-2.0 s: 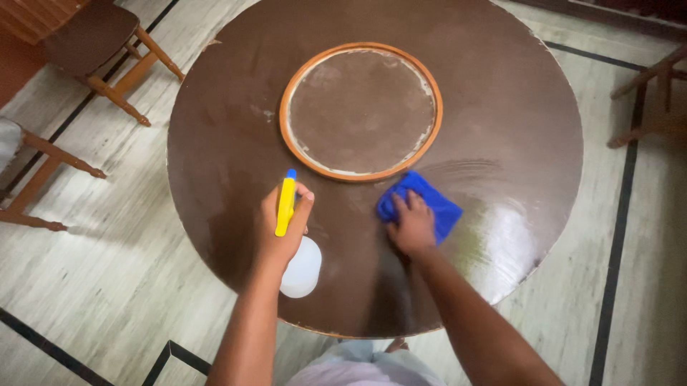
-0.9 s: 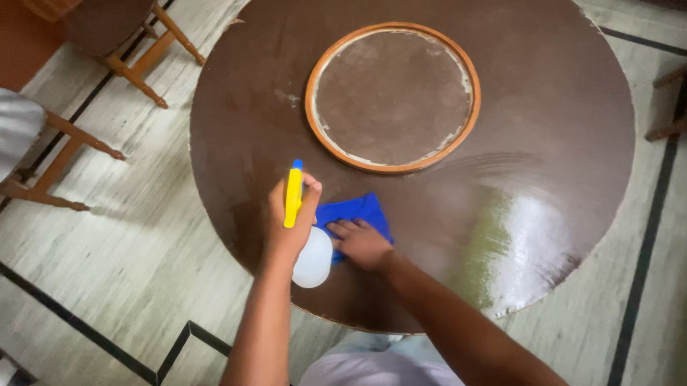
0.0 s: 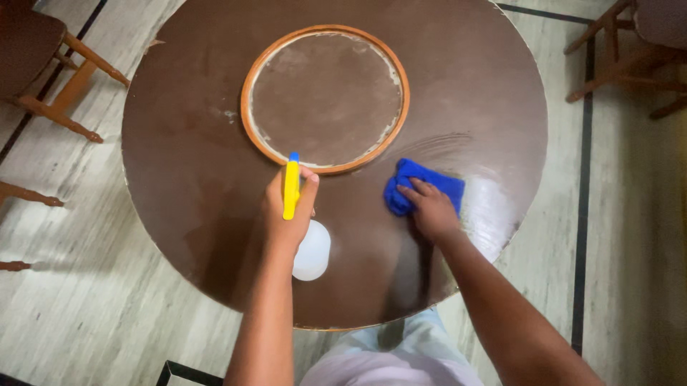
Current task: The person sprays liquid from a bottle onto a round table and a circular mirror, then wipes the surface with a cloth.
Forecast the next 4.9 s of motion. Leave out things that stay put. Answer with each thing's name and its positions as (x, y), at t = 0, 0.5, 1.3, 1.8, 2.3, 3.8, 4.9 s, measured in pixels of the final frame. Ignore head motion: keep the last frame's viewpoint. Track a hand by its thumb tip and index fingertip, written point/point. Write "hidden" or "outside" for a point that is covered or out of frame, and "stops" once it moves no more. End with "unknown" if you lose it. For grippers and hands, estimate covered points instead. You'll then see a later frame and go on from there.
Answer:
white spray bottle with yellow head: (311, 246) (368, 235) (431, 221) (447, 214) (437, 211) (360, 226) (412, 194)
blue cleaning cloth: (424, 188) (508, 174) (505, 195) (490, 232) (512, 188) (395, 201) (435, 144)
left hand: (316, 178)/(311, 180) (368, 166)/(363, 170) (425, 153)/(420, 155) (442, 145)/(436, 147) (433, 141)/(428, 145) (350, 163)/(345, 166) (390, 136)/(385, 139)
right hand: (419, 209)/(399, 186) (502, 191)/(488, 168) (502, 220)/(486, 193) (497, 255)/(466, 241) (513, 216)/(494, 189) (396, 225)/(370, 212) (438, 166)/(414, 152)

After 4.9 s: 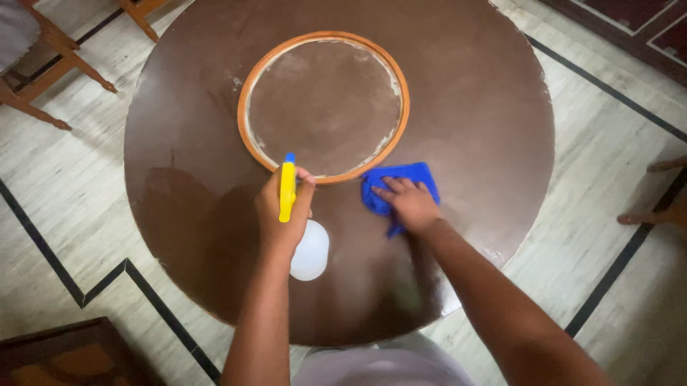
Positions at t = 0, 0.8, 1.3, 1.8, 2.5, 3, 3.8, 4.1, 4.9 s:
white spray bottle with yellow head: (310, 246) (380, 239) (402, 255) (415, 287) (405, 293) (404, 278) (419, 255) (410, 251) (399, 257)
blue cleaning cloth: (399, 190) (482, 196) (483, 237) (492, 273) (445, 251) (449, 233) (492, 217) (497, 213) (498, 211)
left hand: (312, 179)/(308, 179) (380, 169)/(375, 171) (404, 183)/(398, 184) (433, 210)/(427, 210) (444, 217)/(438, 215) (463, 215)/(449, 210) (464, 186)/(452, 190) (444, 173)/(433, 183) (428, 180)/(417, 187)
right hand: (393, 213)/(376, 190) (476, 214)/(456, 187) (481, 259)/(456, 234) (487, 307)/(463, 271) (442, 274)/(415, 250) (430, 254)/(409, 234) (486, 234)/(467, 204) (494, 228)/(474, 199) (494, 223)/(473, 196)

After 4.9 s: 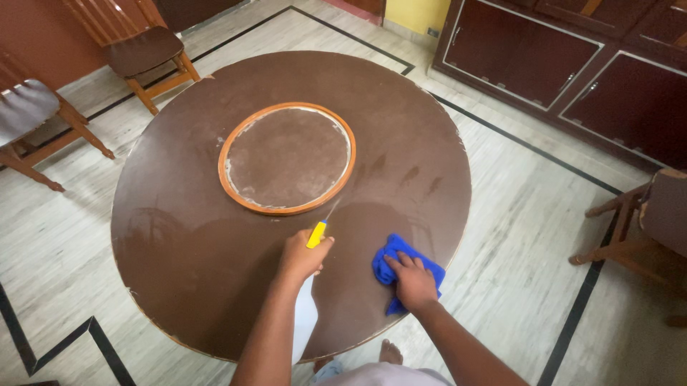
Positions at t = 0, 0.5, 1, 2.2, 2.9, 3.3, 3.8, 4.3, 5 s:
white spray bottle with yellow head: (306, 308) (311, 306) (312, 302) (309, 296) (279, 297) (277, 302) (301, 291) (329, 284) (357, 267)
blue cleaning cloth: (407, 269) (406, 269) (406, 268) (408, 266) (379, 275) (364, 290) (366, 292) (389, 271) (431, 214)
left hand: (331, 238)/(325, 245) (349, 246)/(343, 253) (361, 252)/(353, 256) (368, 262)/(359, 262) (341, 263)/(335, 261) (336, 260)/(332, 260) (349, 236)/(344, 238) (363, 221)/(359, 226) (373, 204)/(366, 209)
right hand: (404, 281)/(386, 256) (403, 281)/(385, 257) (400, 283)/(385, 257) (399, 282)/(385, 254) (372, 295)/(355, 269) (360, 310)/(339, 284) (362, 314)/(341, 289) (395, 288)/(372, 265) (442, 228)/(424, 207)

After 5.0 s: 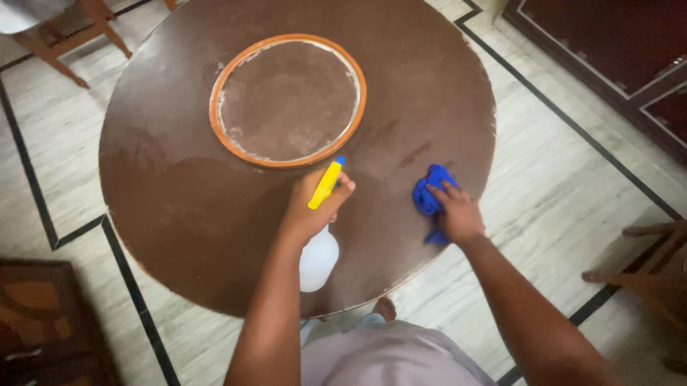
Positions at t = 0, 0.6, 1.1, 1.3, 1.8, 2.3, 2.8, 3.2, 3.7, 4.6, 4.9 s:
white spray bottle with yellow head: (318, 254) (317, 257) (307, 257) (295, 260) (275, 264) (297, 248) (341, 220) (356, 201) (356, 198) (321, 211) (303, 217)
blue cleaning cloth: (435, 195) (451, 183) (409, 243) (390, 257) (357, 267) (377, 229) (416, 183) (459, 144) (475, 124) (386, 134) (357, 157)
left hand: (352, 185)/(344, 187) (345, 187)/(338, 189) (339, 190)/(334, 191) (332, 193)/(326, 194) (316, 199)/(311, 201) (329, 179)/(323, 179) (363, 153)/(356, 154) (370, 137)/(366, 138) (355, 135)/(353, 137) (308, 154)/(309, 151) (291, 158)/(289, 158)
right hand: (443, 213)/(428, 186) (457, 202)/(446, 174) (403, 267)/(387, 238) (385, 280)/(364, 256) (353, 290)/(329, 270) (375, 246)/(353, 221) (414, 202)/(396, 175) (454, 159)/(444, 130) (462, 132)/(461, 106) (375, 156)/(359, 133) (351, 186)/(331, 163)

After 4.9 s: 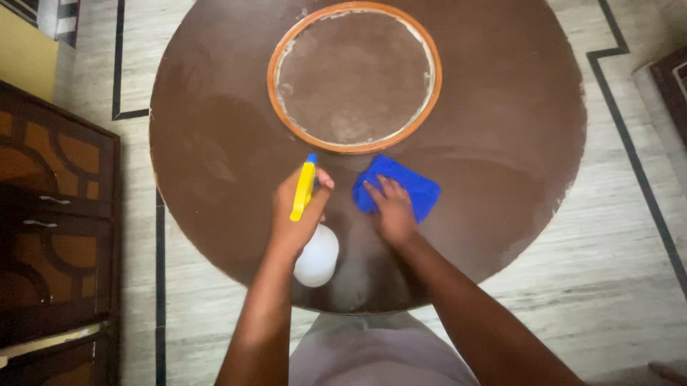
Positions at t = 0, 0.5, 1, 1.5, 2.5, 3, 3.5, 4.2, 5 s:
white spray bottle with yellow head: (317, 251) (290, 253) (290, 245) (301, 227) (296, 208) (305, 201) (335, 202) (372, 211) (425, 219)
blue cleaning cloth: (396, 189) (342, 205) (361, 187) (408, 177) (458, 162) (412, 181) (395, 212) (419, 221) (518, 196)
left hand: (329, 185)/(327, 183) (297, 187)/(296, 185) (297, 180)/(295, 178) (309, 163)/(309, 161) (309, 146)/(308, 144) (322, 142)/(320, 140) (358, 144)/(357, 142) (392, 151)/(392, 149) (440, 155)/(437, 154)
right hand: (377, 214)/(367, 184) (328, 242)/(309, 211) (339, 204)/(340, 165) (382, 181)/(399, 148) (433, 164)/(446, 138) (390, 204)/(388, 171) (379, 245)/(366, 204) (414, 250)/(391, 236) (516, 219)/(498, 192)

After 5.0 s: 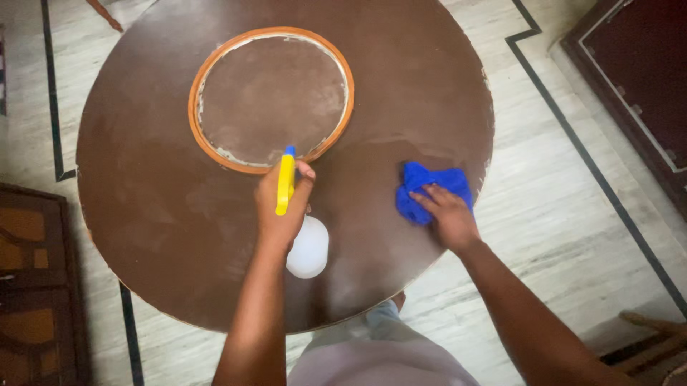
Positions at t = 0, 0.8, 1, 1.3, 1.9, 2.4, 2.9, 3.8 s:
white spray bottle with yellow head: (307, 242) (334, 242) (334, 244) (317, 254) (260, 286) (249, 293) (283, 268) (373, 184)
blue cleaning cloth: (433, 193) (460, 175) (449, 193) (427, 220) (359, 257) (332, 263) (356, 232) (456, 142)
left hand: (311, 174)/(309, 173) (327, 172)/(326, 173) (328, 176)/(326, 175) (311, 183)/(309, 184) (259, 216)/(259, 217) (252, 223)/(250, 224) (277, 198)/(277, 198) (356, 122)/(357, 119)
right hand: (437, 216)/(412, 193) (461, 201)/(446, 173) (451, 220)/(433, 191) (424, 248)/(404, 219) (354, 281)/(332, 260) (328, 290)/(302, 280) (363, 250)/(338, 240) (473, 157)/(444, 143)

